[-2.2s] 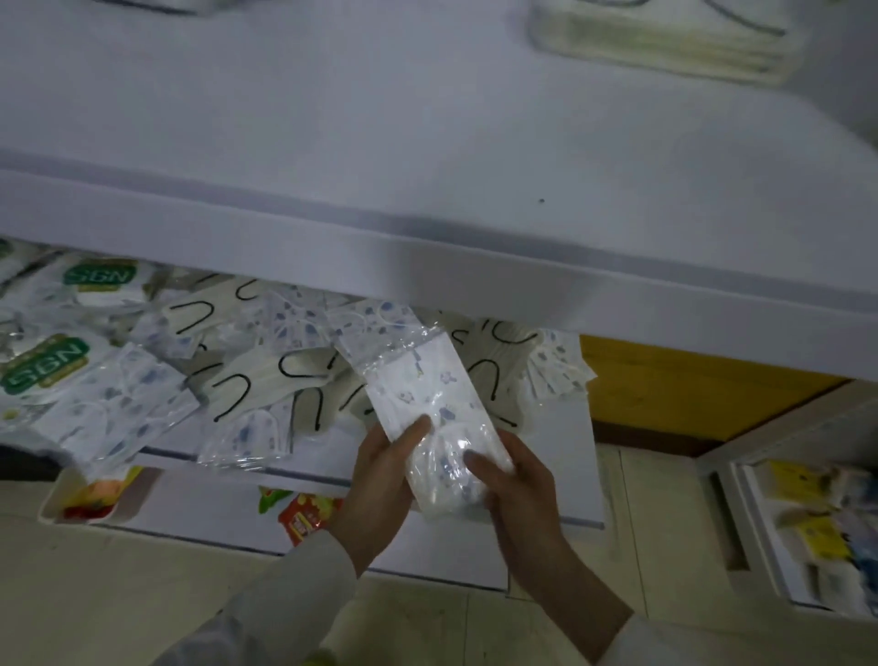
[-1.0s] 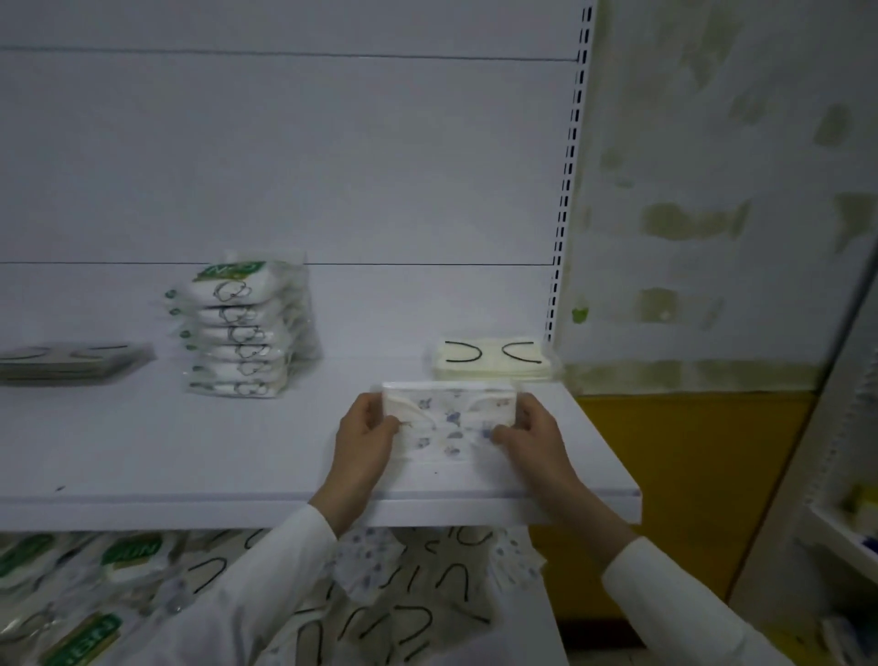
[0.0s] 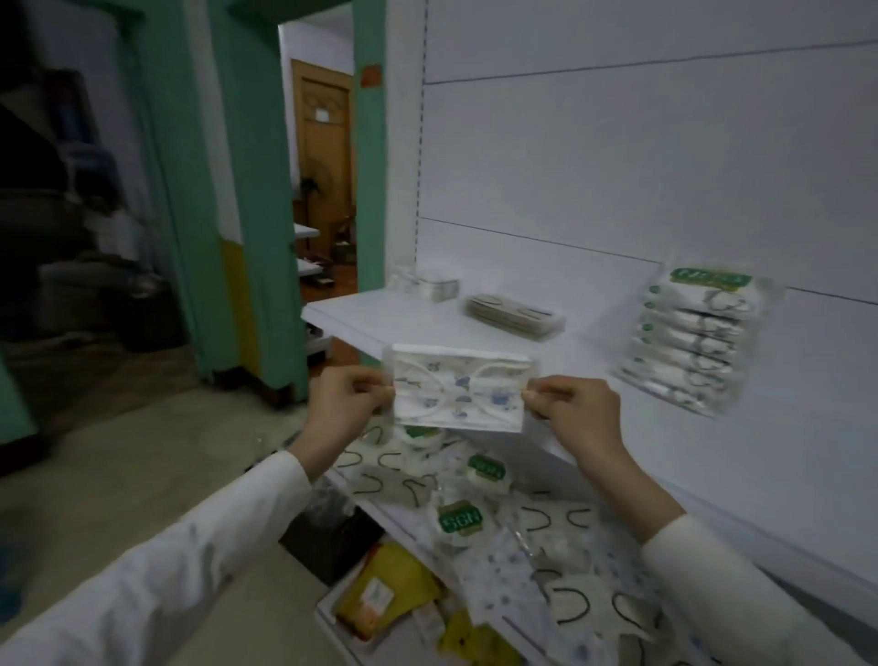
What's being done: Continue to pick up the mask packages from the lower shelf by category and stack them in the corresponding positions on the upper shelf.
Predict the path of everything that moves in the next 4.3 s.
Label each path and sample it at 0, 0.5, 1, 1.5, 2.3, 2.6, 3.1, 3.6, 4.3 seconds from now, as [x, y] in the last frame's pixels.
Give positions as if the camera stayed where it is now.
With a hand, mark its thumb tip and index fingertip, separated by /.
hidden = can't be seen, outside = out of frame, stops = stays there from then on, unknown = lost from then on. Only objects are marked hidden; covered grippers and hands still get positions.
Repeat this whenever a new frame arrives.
blue-patterned white mask packs: [460, 390] [371, 321] [404, 247] [419, 263] [423, 271] stops
blue-patterned white mask packet: [497, 584] [497, 584] [497, 584] [497, 584] [497, 584] [497, 584] [497, 584] [494, 573] [494, 547]
left hand: [392, 388]/[391, 385] [325, 327]/[326, 321] [372, 247]/[371, 238] [397, 257]/[396, 254] [377, 240]/[381, 244] [380, 257]/[386, 261] [375, 421]/[378, 425] [386, 488]/[383, 491] [435, 499]/[436, 514]
right hand: [525, 393]/[525, 385] [420, 322]/[426, 315] [437, 257]/[443, 252] [448, 272]/[448, 272] [442, 254]/[448, 255] [422, 284]/[424, 286] [434, 463]/[427, 463] [474, 574]/[477, 614] [463, 560]/[471, 562]

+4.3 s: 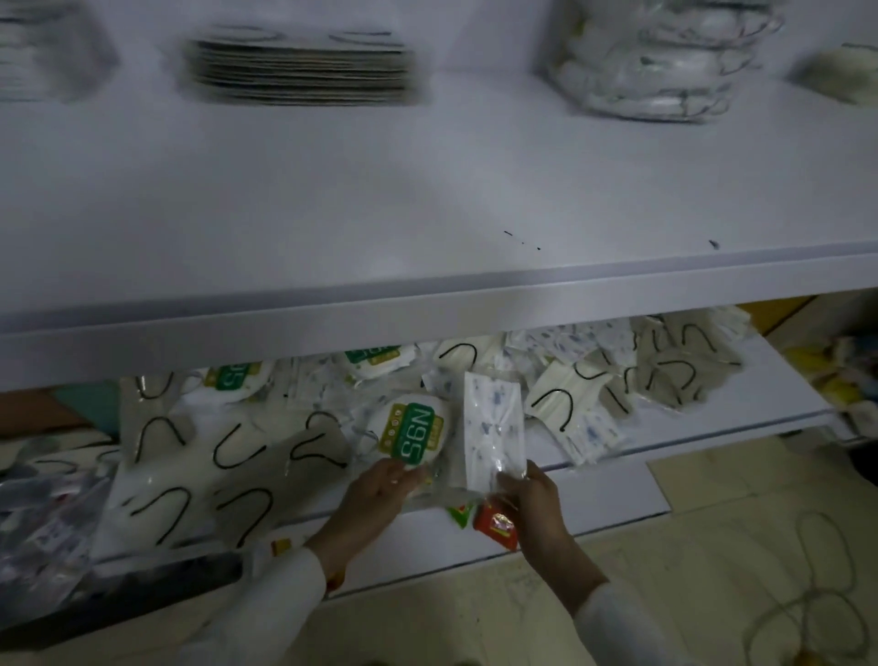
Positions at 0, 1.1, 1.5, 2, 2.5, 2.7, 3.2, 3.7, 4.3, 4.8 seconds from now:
blue-patterned white mask packet: [492, 433] [467, 496] [493, 494] [516, 449] [538, 413] [581, 442] [412, 120] [386, 112] outside outside
blue-patterned white mask packet: [593, 438] [579, 442] [589, 449] [536, 438] [542, 400] [580, 423] [417, 103] [388, 97] outside outside
left hand: [429, 466]/[419, 469] [465, 489]/[463, 472] [490, 489]/[483, 466] [487, 401]/[491, 409] [505, 424]/[475, 388] [531, 493]/[453, 427] [306, 176]/[273, 97] [237, 125]/[240, 93] outside outside
right hand: [492, 483]/[492, 472] [576, 436]/[597, 435] [598, 467]/[598, 465] [550, 467]/[556, 437] [562, 435]/[565, 405] [610, 419]/[635, 423] [457, 151]/[471, 81] [502, 124]/[488, 93] outside outside

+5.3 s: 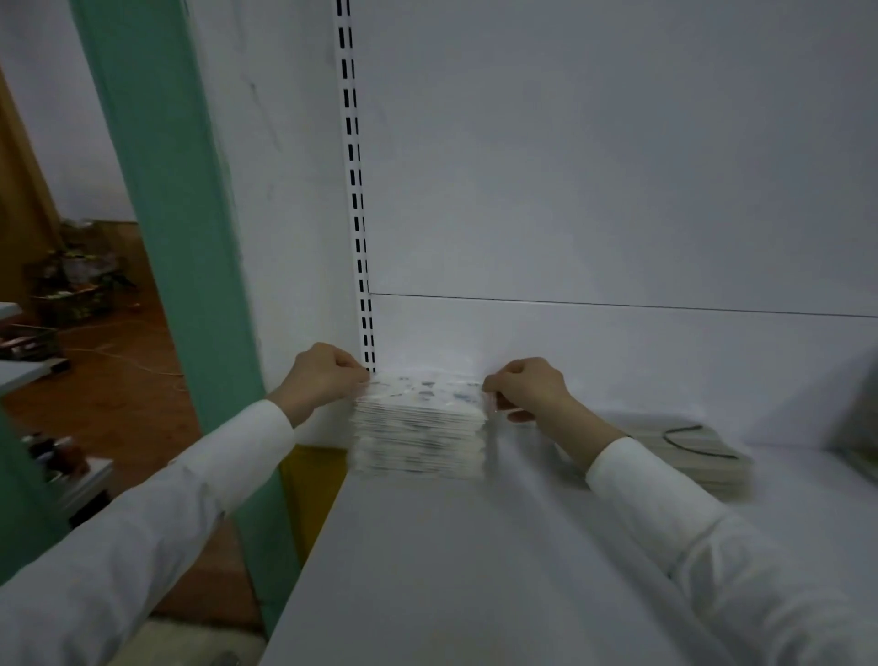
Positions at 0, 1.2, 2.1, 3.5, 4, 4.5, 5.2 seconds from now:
left hand: [367, 372]/[367, 374] outside outside outside outside outside outside
right hand: [483, 384]/[490, 388] outside outside outside outside outside outside

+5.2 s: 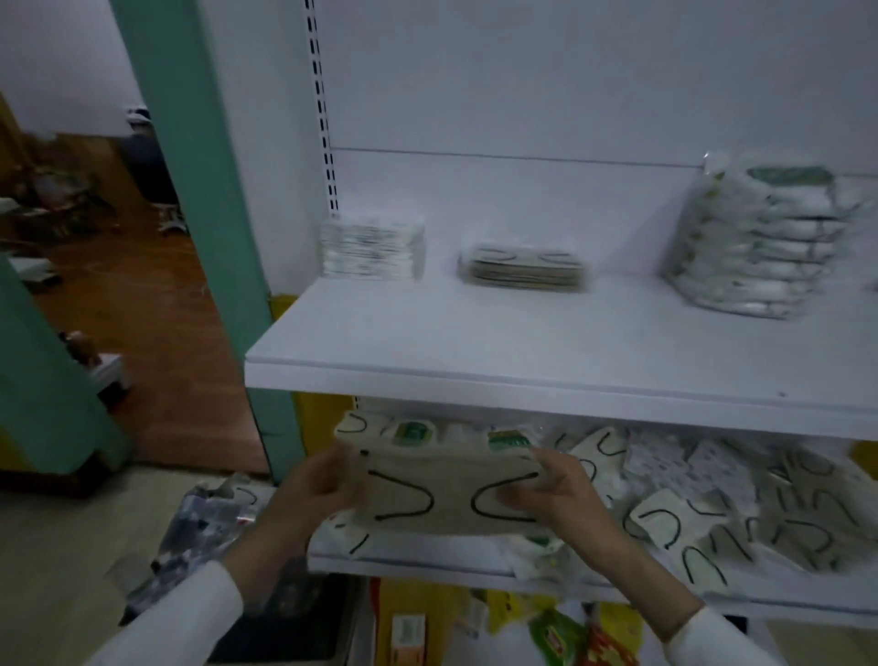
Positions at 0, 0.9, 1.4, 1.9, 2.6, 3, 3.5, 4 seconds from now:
grey mask packet with black loops: [446, 493] [455, 318] [489, 286] [529, 235] [522, 253] stops
grey mask packet with black loops: [447, 490] [456, 316] [488, 285] [529, 233] [523, 251] stops
left hand: [382, 487]/[362, 450] [374, 321]/[385, 305] [405, 286]/[411, 274] [468, 230]/[470, 228] [466, 237]/[469, 239] [481, 238]/[482, 230] [550, 351]/[554, 338] [502, 491]/[510, 486]
right hand: [496, 490]/[486, 465] [525, 325]/[526, 302] [570, 298]/[566, 291] [596, 241]/[604, 231] [581, 245]/[585, 244] [583, 242]/[579, 218] [653, 351]/[629, 319] [641, 485]/[620, 485]

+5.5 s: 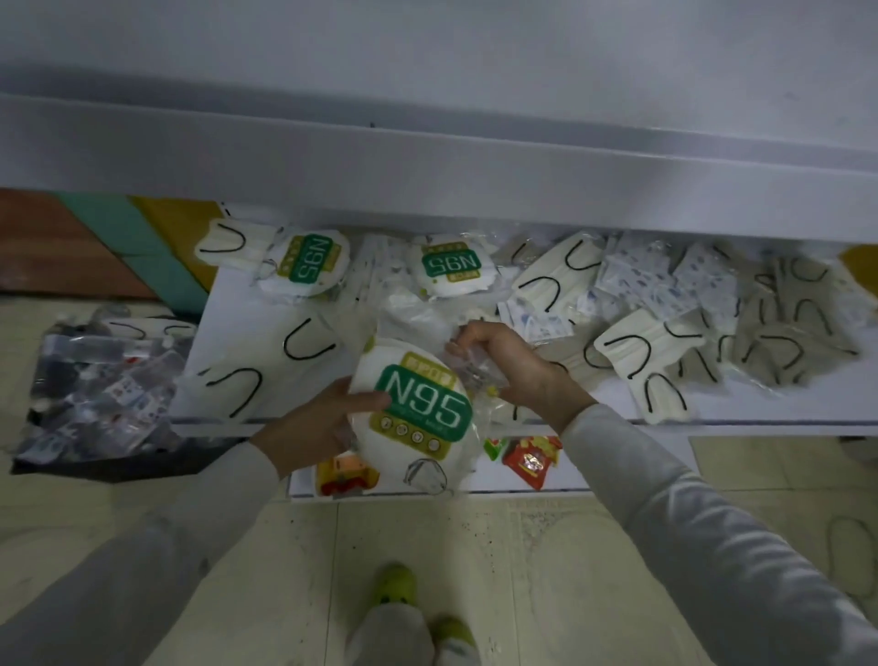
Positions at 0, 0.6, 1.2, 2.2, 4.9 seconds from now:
green-label N95 mask pack: [418, 408] [357, 388] [315, 389] [309, 422] [467, 399]
green-label N95 mask pack: [453, 265] [453, 265] [467, 280] [298, 409] [471, 391]
green-label N95 mask pack: [309, 260] [309, 260] [309, 260] [309, 260] [470, 369]
left hand: [392, 413]/[416, 390] [347, 399]/[348, 375] [297, 400]/[298, 373] [252, 451]/[284, 392] [369, 347]/[413, 345]
right hand: [458, 344]/[460, 349] [455, 312]/[455, 328] [504, 289]/[500, 290] [316, 296]/[313, 307] [504, 419]/[505, 350]

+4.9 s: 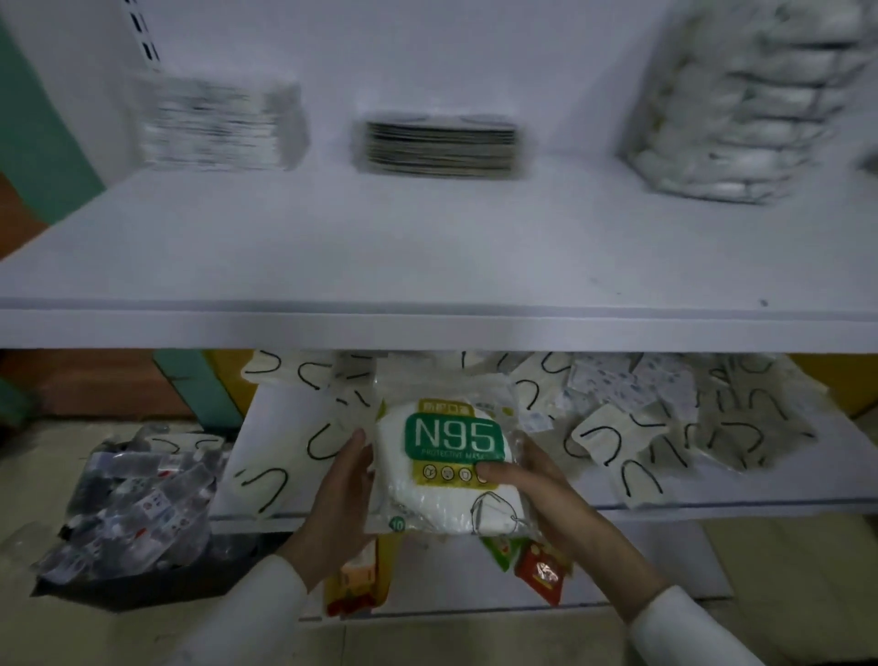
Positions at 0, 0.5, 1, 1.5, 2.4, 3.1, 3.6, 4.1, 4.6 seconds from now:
green-label N95 mask pack: [450, 474] [556, 474] outside outside [797, 264] [785, 265] [818, 259] stops
green-label N95 mask pack: [450, 464] [559, 453] outside outside [800, 236] [787, 233] [814, 223] stops
green-label N95 mask pack: [451, 450] [561, 423] outside outside [799, 172] [794, 171] [807, 161] stops
left hand: [376, 432]/[407, 431] [541, 416]/[535, 406] outside/[796, 467] outside [847, 144]/[788, 173] [797, 127]/[734, 176] [762, 232]/[744, 255] [563, 442]/[571, 444] [441, 496]/[445, 502]
right hand: [471, 481]/[478, 435] [587, 444]/[567, 412] outside outside outside/[816, 163] outside/[823, 154] outside [799, 425]/[793, 428] [544, 457]/[532, 462]

